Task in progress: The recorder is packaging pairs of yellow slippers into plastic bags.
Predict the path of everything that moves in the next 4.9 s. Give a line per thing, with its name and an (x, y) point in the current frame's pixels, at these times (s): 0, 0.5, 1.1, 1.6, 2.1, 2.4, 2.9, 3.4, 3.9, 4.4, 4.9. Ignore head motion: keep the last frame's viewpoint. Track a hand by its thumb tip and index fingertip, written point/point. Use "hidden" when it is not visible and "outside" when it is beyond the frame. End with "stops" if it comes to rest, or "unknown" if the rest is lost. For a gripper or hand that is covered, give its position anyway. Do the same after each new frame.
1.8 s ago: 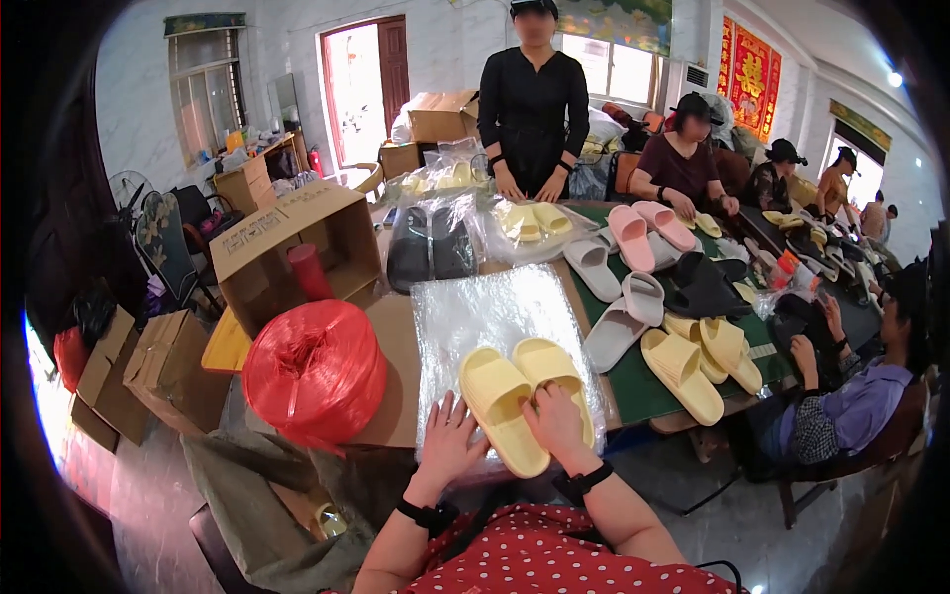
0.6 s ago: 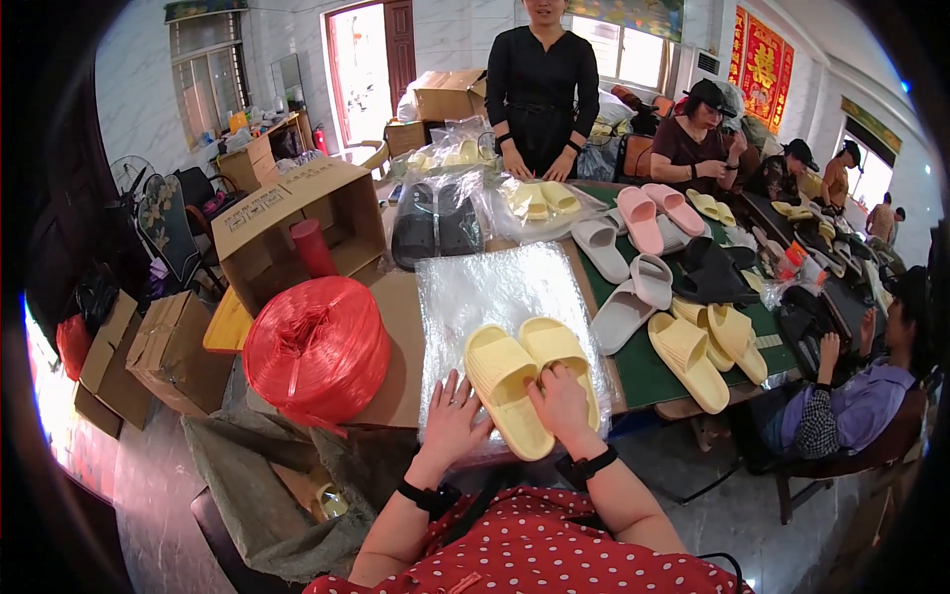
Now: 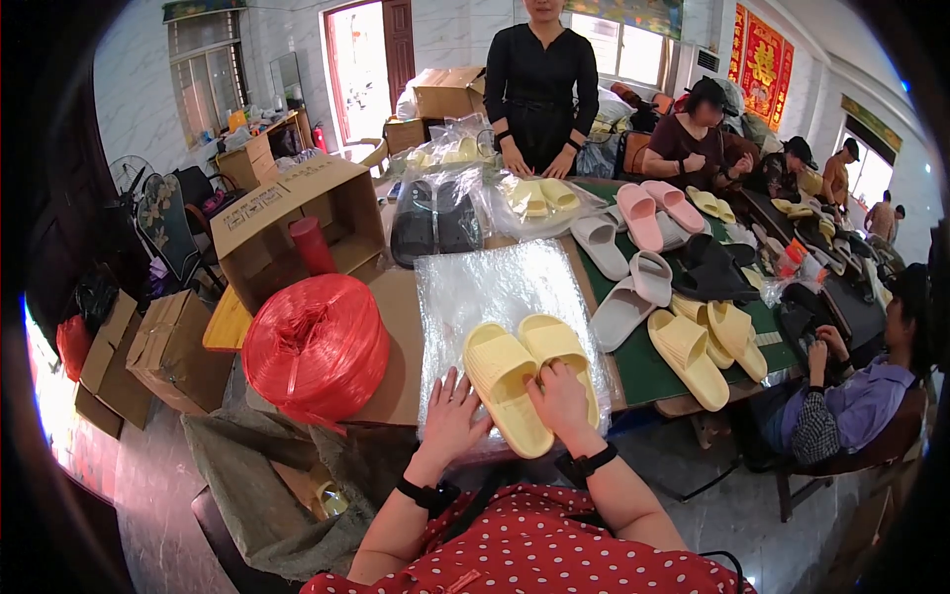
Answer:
pair of yellow slippers: (530, 380) (530, 380) (530, 380) (530, 380) (530, 380) (530, 380) (530, 380) (531, 380) (541, 372) (452, 383) (551, 413)
right hand: (528, 380)/(541, 380) (527, 380)/(541, 379) (528, 380)/(541, 379) (528, 380)/(541, 380) (527, 380)/(541, 380) (527, 380)/(541, 380) (528, 380)/(541, 381) (528, 380)/(541, 380) (547, 374)/(557, 377) (498, 386)/(494, 380) (572, 415)/(571, 407)

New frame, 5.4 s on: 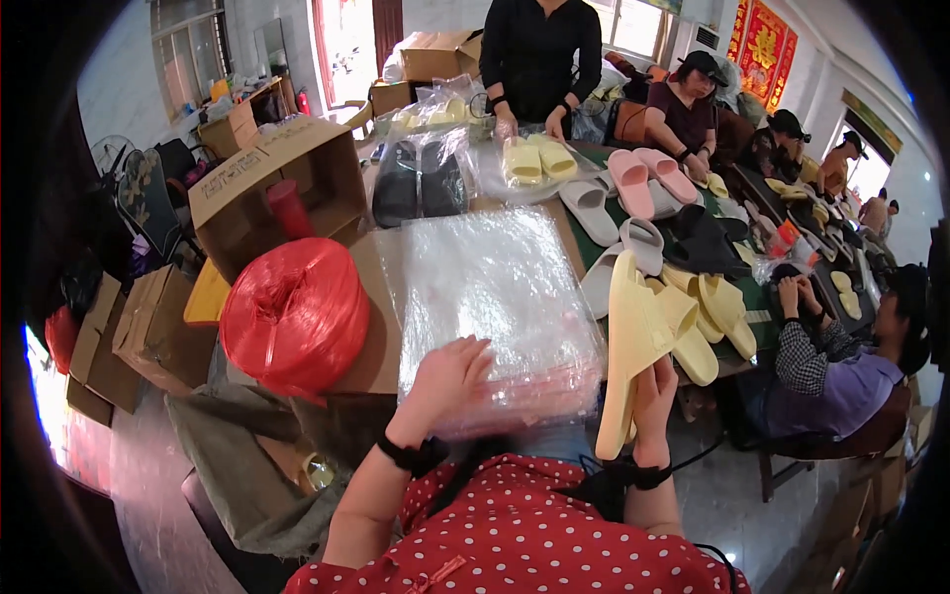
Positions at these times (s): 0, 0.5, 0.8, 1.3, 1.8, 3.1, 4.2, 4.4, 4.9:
pair of yellow slippers: (641, 345) (597, 357) (524, 409) (543, 390) (493, 310) (485, 302) (491, 309) stops
left hand: (492, 367)/(485, 342) (486, 366)/(486, 345) (473, 338)/(477, 332) (510, 368)/(522, 347) (508, 389)/(525, 366) (421, 393)/(430, 350) (405, 398)/(417, 381) (415, 398)/(423, 392) (423, 353)/(420, 359)
right hand: (640, 352)/(632, 342) (609, 363)/(604, 359) (549, 409)/(551, 404) (530, 392)/(542, 391) (501, 324)/(498, 321) (482, 371)/(485, 351) (569, 404)/(547, 389) (572, 398)/(562, 390) (578, 342)/(579, 338)

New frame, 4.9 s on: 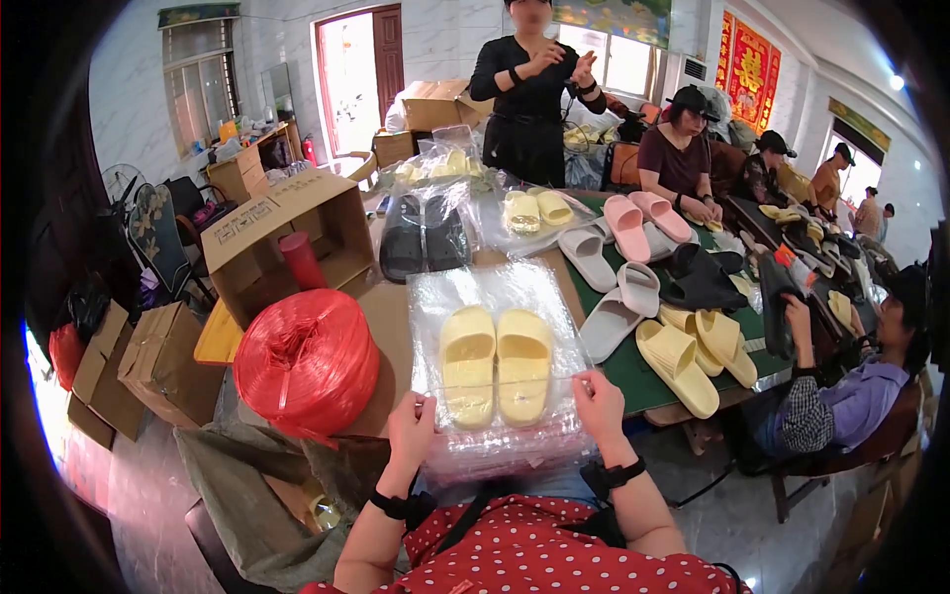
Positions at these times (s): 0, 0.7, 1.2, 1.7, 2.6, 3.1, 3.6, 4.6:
pair of yellow slippers: (496, 365) (496, 365) (496, 365) (496, 365) (497, 361) (503, 350) (498, 344) (246, 367)
clear plastic bag: (497, 353) (497, 355) (498, 355) (497, 353) (497, 353) (502, 347) (501, 344) (253, 354)
left hand: (430, 400)/(428, 406) (474, 411)/(472, 382) (480, 417)/(478, 386) (481, 416)/(478, 387) (476, 406)/(443, 375) (494, 396)/(472, 362) (483, 410)/(476, 380) (305, 434)/(283, 421)
right hand: (578, 385)/(579, 381) (497, 437)/(487, 409) (554, 412)/(565, 381) (491, 424)/(501, 385) (524, 403)/(549, 373) (528, 403)/(547, 372) (534, 402)/(569, 363) (541, 406)/(556, 371)

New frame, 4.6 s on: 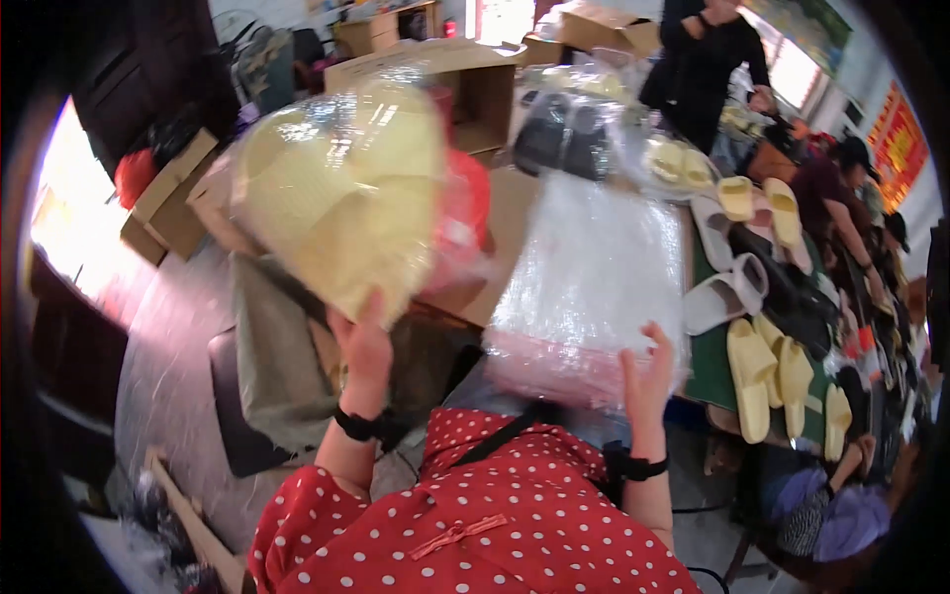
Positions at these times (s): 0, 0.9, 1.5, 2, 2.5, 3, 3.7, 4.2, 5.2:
pair of ribbed yellow slippers: (769, 380) (769, 380) (769, 380) (761, 382) (761, 377) (767, 342) (782, 342) (700, 254) (608, 307)
left hand: (375, 294)/(356, 274) (349, 294)/(331, 273) (550, 349)/(556, 313) stops
right hand: (624, 354)/(651, 325) (602, 363)/(626, 344) (766, 400)/(804, 405) (745, 386)/(771, 370) (767, 372)/(771, 374) (782, 349)/(783, 343) (795, 348)/(799, 343) (719, 246)/(723, 241) (604, 335)/(615, 305)

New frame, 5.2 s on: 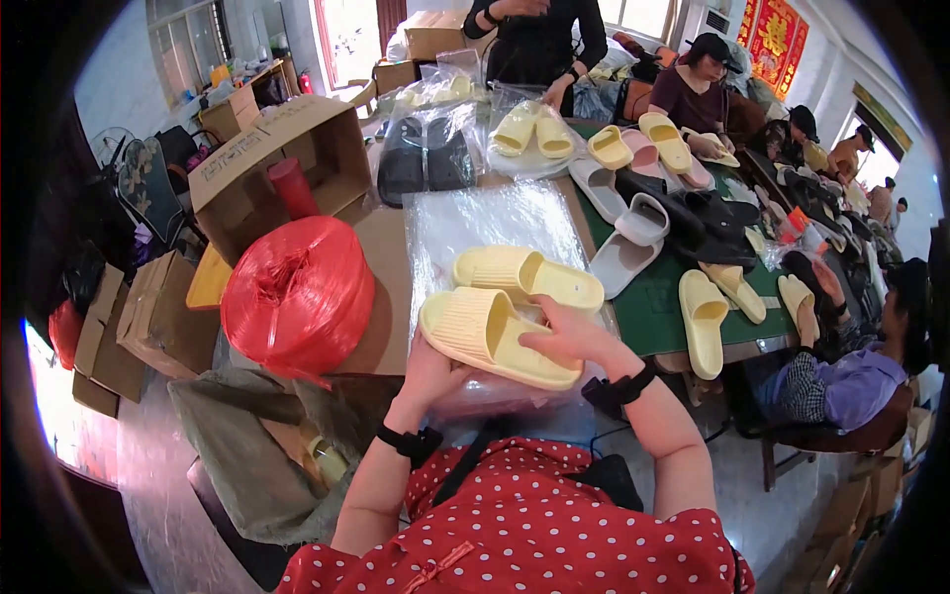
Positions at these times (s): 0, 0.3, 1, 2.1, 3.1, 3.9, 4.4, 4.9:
pair of ribbed yellow slippers: (508, 312) (508, 282) (511, 285) (508, 308) (607, 279) (629, 344) (547, 379) (559, 374)
left hand: (482, 360)/(474, 325) (482, 362)/(471, 322) (482, 361)/(475, 322) (479, 362)/(470, 326) (492, 372)/(475, 327) (499, 350)/(497, 324) (481, 308)/(485, 297) (513, 341)/(527, 323)
right hand: (523, 333)/(526, 300) (503, 288)/(526, 268) (509, 290)/(528, 281) (501, 304)/(521, 302) (614, 278)/(611, 281) (628, 352)/(624, 334) (560, 386)/(559, 378) (553, 374)/(565, 374)

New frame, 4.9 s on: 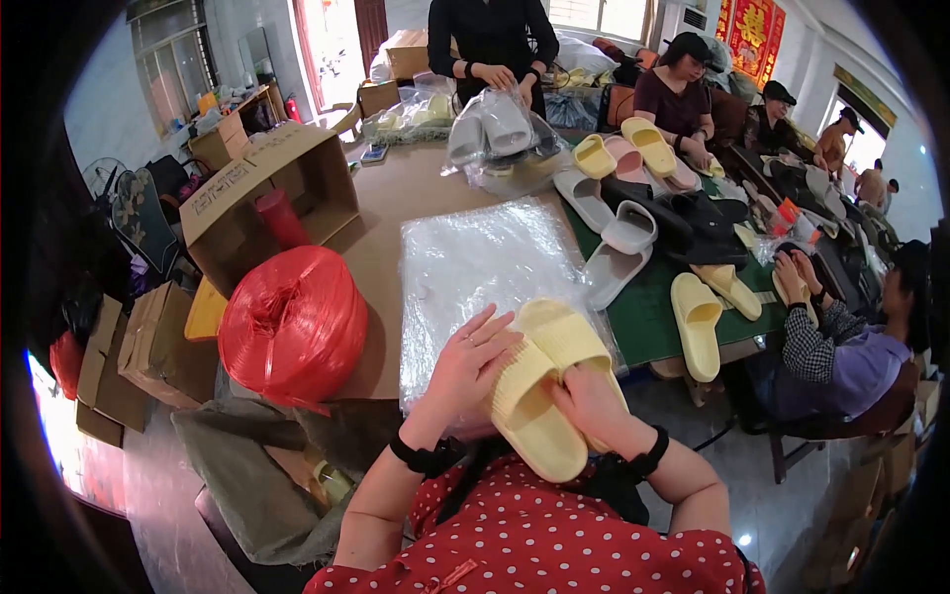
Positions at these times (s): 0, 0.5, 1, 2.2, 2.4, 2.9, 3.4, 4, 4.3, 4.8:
pair of ribbed yellow slippers: (551, 386) (500, 308) (481, 296) (491, 306) stops
left hand: (505, 355)/(518, 337) (516, 372)/(532, 353) (461, 377)/(469, 352) (407, 355)/(406, 354) (401, 347)/(403, 346) (429, 392)/(434, 381) (425, 345)/(418, 341) (484, 367)/(484, 334) (482, 365)/(483, 333) (474, 351)/(435, 321)
right hand: (548, 385)/(561, 384) (509, 310)/(512, 312) (505, 344)/(502, 322) (607, 375)/(587, 325) (565, 418)/(555, 348) (563, 376)/(559, 367) (566, 325)/(578, 338) (483, 374)/(479, 332) (496, 365)/(507, 322) (532, 339)/(563, 314)

